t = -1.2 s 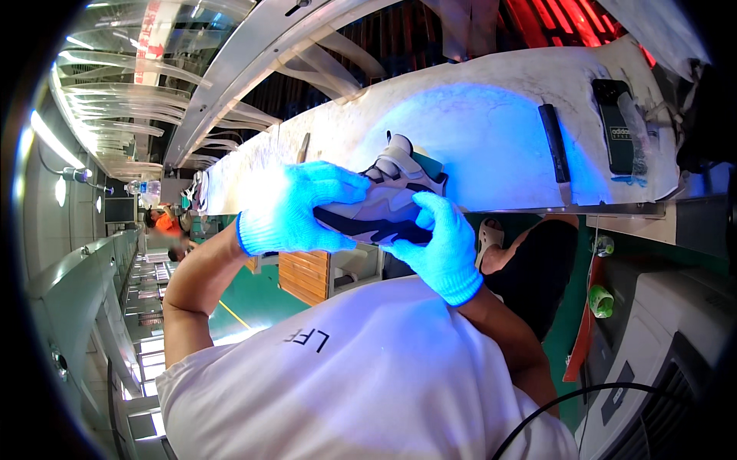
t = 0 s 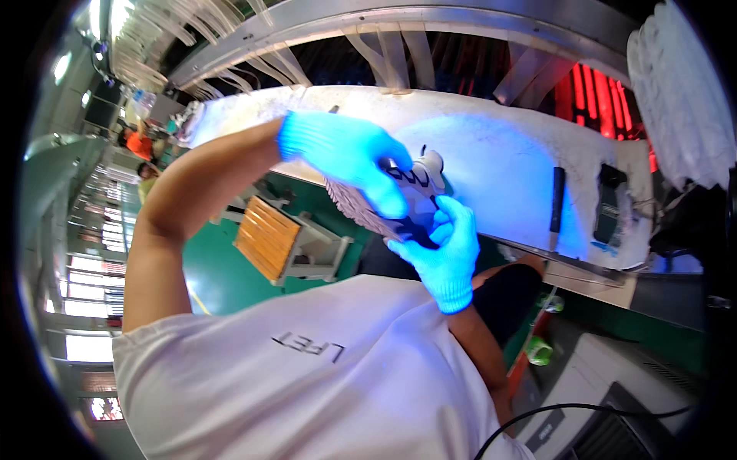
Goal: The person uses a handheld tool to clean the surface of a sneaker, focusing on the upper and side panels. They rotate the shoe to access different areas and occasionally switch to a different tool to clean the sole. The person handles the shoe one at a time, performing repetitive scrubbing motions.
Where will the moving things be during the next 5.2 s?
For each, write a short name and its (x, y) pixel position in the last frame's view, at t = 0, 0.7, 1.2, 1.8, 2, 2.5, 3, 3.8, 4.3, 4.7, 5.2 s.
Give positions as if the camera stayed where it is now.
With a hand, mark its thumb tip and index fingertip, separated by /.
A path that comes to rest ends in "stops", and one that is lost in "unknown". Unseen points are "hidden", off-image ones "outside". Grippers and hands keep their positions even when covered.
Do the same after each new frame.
white and black sneaker: (400, 198) (470, 217) (393, 238) (395, 226) (408, 235) (429, 257) (422, 248) (420, 234) (438, 196) stops
left hand: (383, 221)/(393, 174) (434, 269)/(422, 250) (393, 287)/(383, 251) (368, 299)/(375, 273) (405, 282)/(414, 285) (423, 327)/(455, 280) (408, 323)/(431, 282) (402, 288)/(407, 262) (459, 247)/(474, 222) (397, 235)/(406, 189) (426, 236)/(433, 219)
right hand: (394, 242)/(438, 199) (455, 269)/(485, 228) (356, 282)/(379, 222) (356, 305)/(381, 232) (387, 324)/(414, 266) (410, 329)/(434, 297) (391, 320)/(411, 286) (395, 306)/(411, 245) (450, 260)/(476, 224) (451, 247)/(475, 211) (457, 244)/(476, 203)

